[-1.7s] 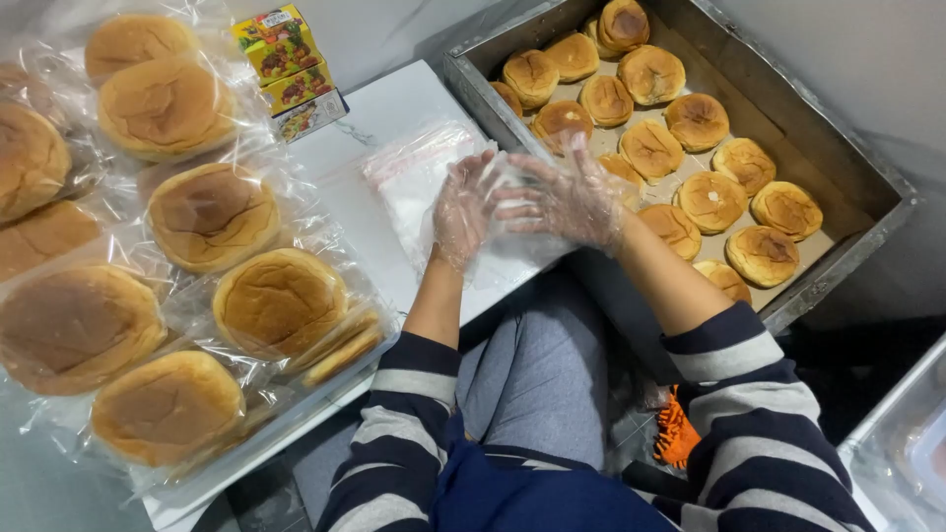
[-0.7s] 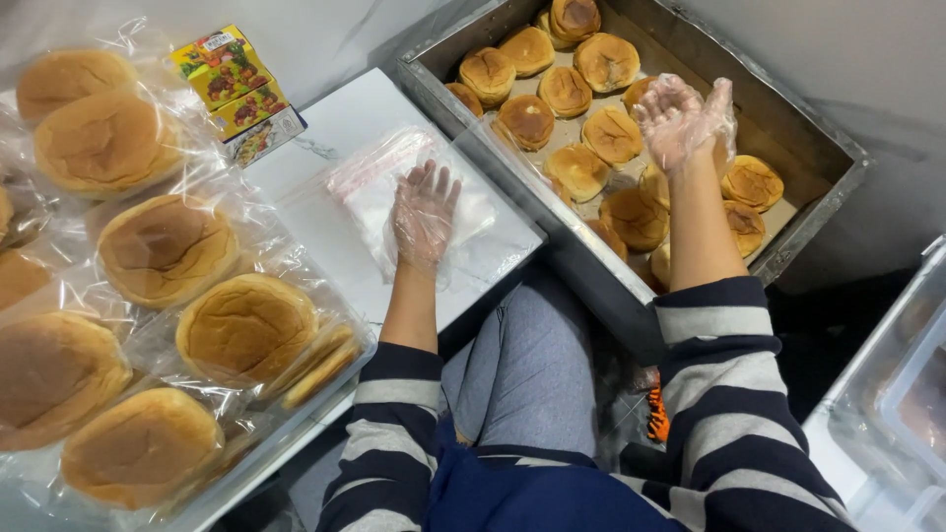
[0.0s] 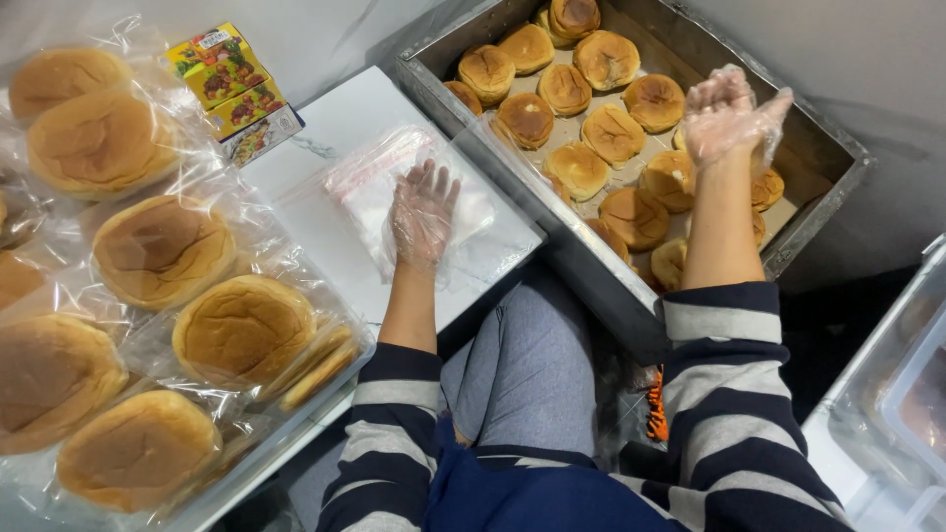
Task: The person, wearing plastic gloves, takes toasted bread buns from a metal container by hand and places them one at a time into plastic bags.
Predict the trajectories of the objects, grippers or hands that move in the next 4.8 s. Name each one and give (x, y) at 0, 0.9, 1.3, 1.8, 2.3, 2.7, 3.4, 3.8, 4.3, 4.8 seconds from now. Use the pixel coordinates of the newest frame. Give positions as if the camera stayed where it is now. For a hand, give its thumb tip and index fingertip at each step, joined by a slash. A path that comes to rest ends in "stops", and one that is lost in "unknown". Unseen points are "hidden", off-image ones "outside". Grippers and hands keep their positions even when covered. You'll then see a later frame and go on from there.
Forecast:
toasted bun: (606, 59) (606, 59) (606, 59) (606, 59) (602, 48) (597, 43) (602, 27) (585, 19) (562, 121) (533, 166)
clear plastic bag: (466, 207) (464, 205) (471, 202) (473, 199) (470, 196) (471, 193) (470, 193) (475, 192) (481, 195) (486, 197)
left hand: (398, 176)/(417, 174) (399, 173)/(416, 172) (405, 175)/(423, 165) (412, 171)/(429, 163) (409, 173)/(428, 163) (412, 175)/(430, 165) (416, 167)/(431, 166) (419, 167)/(434, 166) (424, 165)/(446, 159) (417, 165)/(444, 151)
right hand: (797, 96)/(738, 82) (805, 102)/(751, 89) (678, 74)/(670, 77) (634, 63)/(631, 65) (633, 52)/(629, 54) (610, 47)/(618, 47) (627, 52)/(619, 48) (601, 55)/(612, 49) (590, 119)/(595, 95) (552, 147)/(555, 130)

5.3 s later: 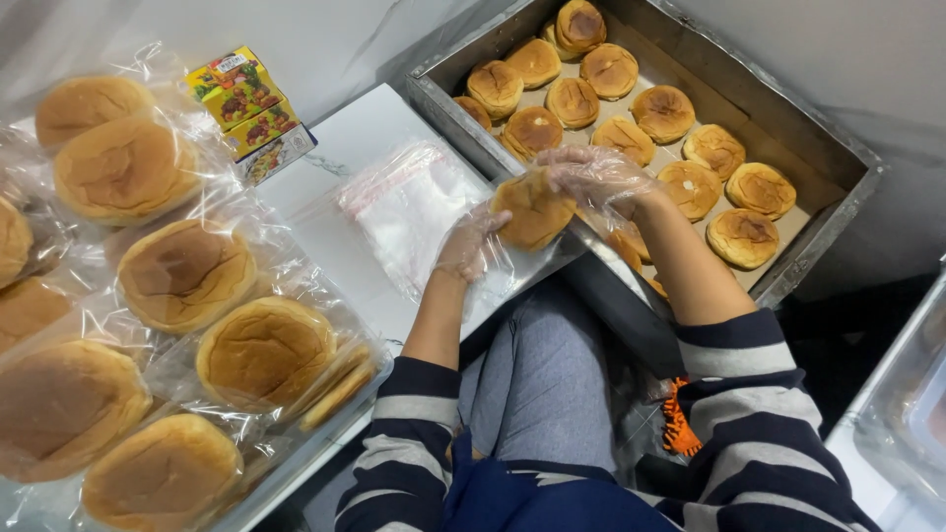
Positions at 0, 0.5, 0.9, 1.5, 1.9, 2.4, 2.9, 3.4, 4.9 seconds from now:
toasted bun: (532, 210) (527, 195) (538, 222) (502, 198) (486, 186) (514, 215) (499, 210) (502, 206) (500, 221)
clear plastic bag: (522, 216) (522, 200) (530, 218) (510, 183) (490, 172) (508, 199) (499, 195) (502, 193) (498, 218)
left hand: (516, 207)/(507, 189) (467, 185)/(489, 165) (464, 184)/(496, 172) (477, 193)/(479, 183) (456, 184)/(461, 173) (464, 182)/(468, 180) (443, 181)/(449, 181) (439, 183)/(444, 184) (431, 189)/(438, 204)
right hand: (551, 173)/(544, 153) (551, 181)/(560, 152) (544, 187)/(540, 166) (556, 151)/(548, 151) (551, 158)/(549, 150) (549, 157)/(552, 153) (541, 171)/(547, 160) (542, 160)/(565, 156) (539, 178)/(534, 184)

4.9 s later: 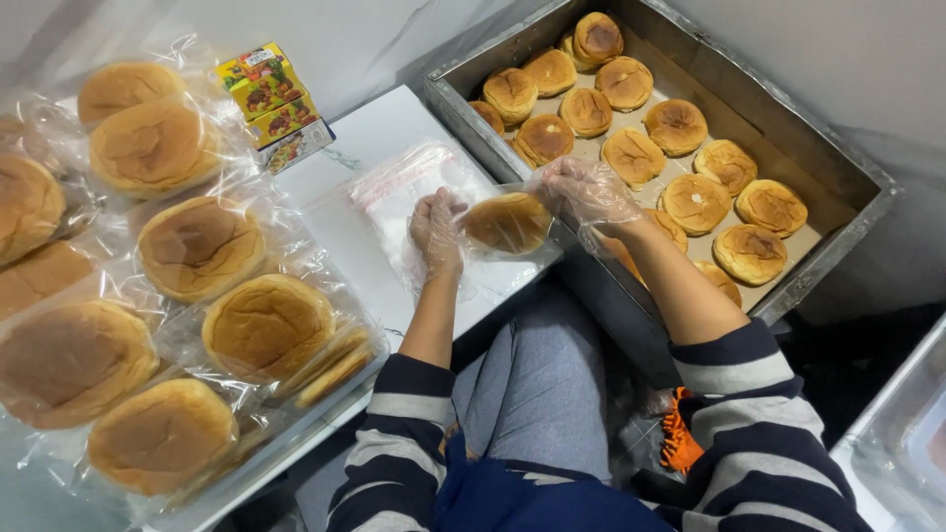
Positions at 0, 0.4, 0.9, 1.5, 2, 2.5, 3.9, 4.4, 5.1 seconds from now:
toasted bun: (507, 223) (527, 228) (529, 236) (197, 265) outside (22, 241) (17, 253) stops
clear plastic bag: (506, 220) (524, 230) (529, 236) (190, 268) outside (17, 243) (20, 253) stops
left hand: (440, 187)/(446, 203) (458, 204)/(476, 204) (485, 227)/(498, 226) (82, 337)/(120, 293) outside outside (473, 218)/(474, 210) (497, 244)/(476, 211) (476, 226)/(474, 213)
right hand: (545, 182)/(540, 187) (556, 175)/(554, 182) (550, 180)/(543, 177) (561, 155)/(541, 162) (553, 164)/(545, 169) (546, 170)/(542, 175) (595, 138)/(603, 140) (512, 215)/(501, 195) (490, 203)/(482, 195)

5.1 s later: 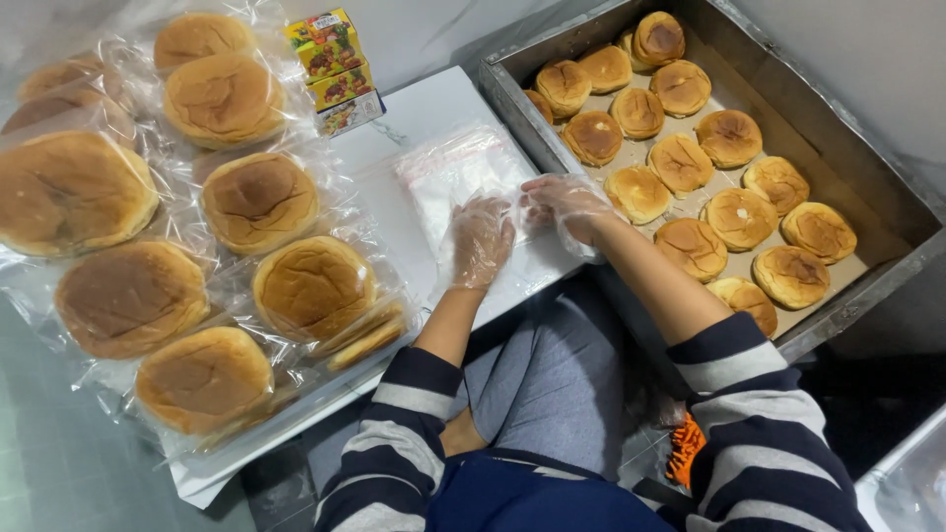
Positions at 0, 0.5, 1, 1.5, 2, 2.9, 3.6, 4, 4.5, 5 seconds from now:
clear plastic bag: (476, 192) (498, 200) (569, 132) (588, 121) (550, 160) (585, 156) (589, 162) (580, 150) stops
left hand: (510, 219)/(509, 205) (497, 211)/(496, 200) (515, 198)/(513, 194) (552, 202)/(569, 213) (480, 168)/(473, 157) (494, 167)/(509, 148) (494, 165)/(513, 147) (491, 164)/(515, 149) (487, 163)/(510, 147) (503, 168)/(514, 151)
right hand: (528, 197)/(520, 188) (521, 196)/(510, 184) (600, 149)/(602, 126) (645, 127)/(638, 128) (531, 203)/(530, 191) (595, 152)/(603, 144) (596, 156)/(597, 152) (604, 159)/(585, 148) (597, 157)/(585, 139) (594, 162)/(584, 139)

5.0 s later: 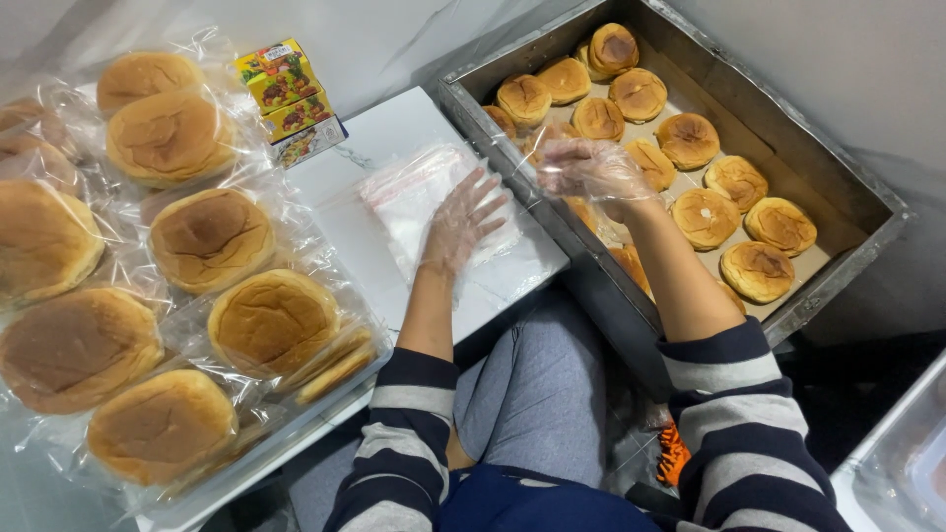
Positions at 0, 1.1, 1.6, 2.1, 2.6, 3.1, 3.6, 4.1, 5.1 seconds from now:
clear plastic bag: (544, 167) (544, 163) (526, 192) (516, 211) (506, 219) (499, 234) (477, 211) stops
left hand: (469, 184)/(480, 166) (451, 177)/(480, 164) (456, 181)/(491, 166) (452, 182)/(497, 164) (457, 172)/(476, 149) (458, 183)/(481, 162) (418, 186)/(431, 177) (420, 185)/(433, 177) (426, 185)/(438, 175)
right hand: (558, 173)/(547, 151) (570, 153)/(535, 153) (560, 185)/(516, 176) (547, 178)/(506, 183) (531, 180)/(492, 185) (522, 188)/(480, 203) (582, 143)/(549, 133) (619, 161)/(605, 151) (728, 307)/(705, 288)

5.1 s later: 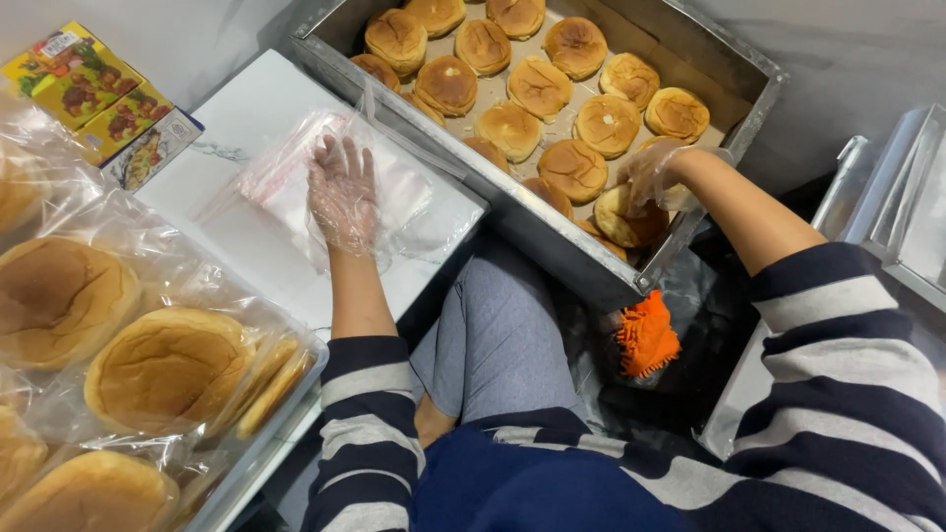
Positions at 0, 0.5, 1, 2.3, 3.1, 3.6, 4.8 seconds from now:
toasted bun with dark patch: (650, 160) (650, 160) (667, 169) (613, 191) (662, 164) (681, 162) (681, 162)
right hand: (643, 211)/(620, 197) (697, 121)/(675, 108) (643, 171)/(636, 164) (613, 186)/(599, 166) (602, 135)/(595, 126) (569, 178)/(596, 165) (537, 72)/(553, 58)

